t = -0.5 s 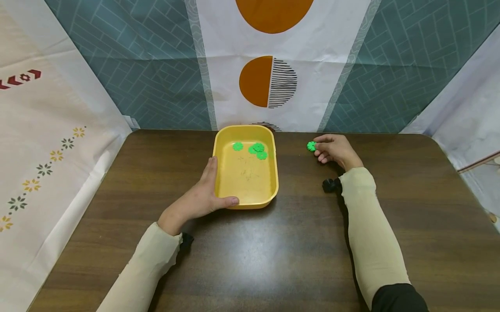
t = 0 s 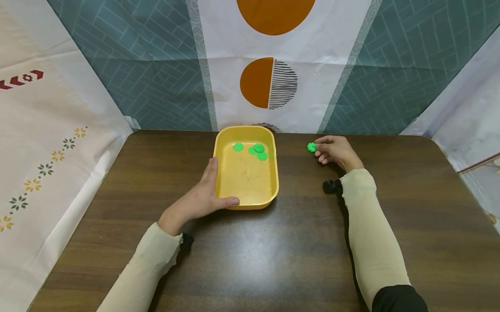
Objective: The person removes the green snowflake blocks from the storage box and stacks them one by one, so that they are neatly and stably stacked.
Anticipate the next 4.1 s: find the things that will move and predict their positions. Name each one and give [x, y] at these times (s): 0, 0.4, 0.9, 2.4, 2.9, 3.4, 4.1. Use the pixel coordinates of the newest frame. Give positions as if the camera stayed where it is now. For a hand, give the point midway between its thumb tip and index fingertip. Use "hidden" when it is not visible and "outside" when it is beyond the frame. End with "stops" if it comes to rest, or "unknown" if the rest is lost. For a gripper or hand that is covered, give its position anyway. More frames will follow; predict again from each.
right hand: [314, 144] [315, 140] [305, 130] [233, 153] [224, 147] [247, 153] [247, 157]

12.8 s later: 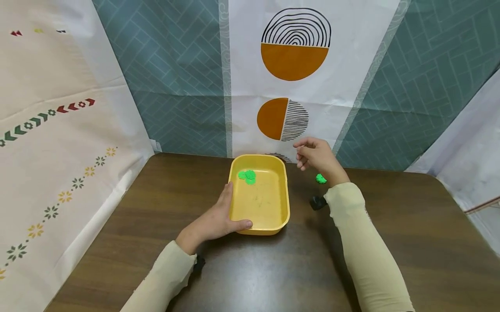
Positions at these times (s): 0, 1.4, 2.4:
right hand: [293, 147] [249, 166] [245, 178]

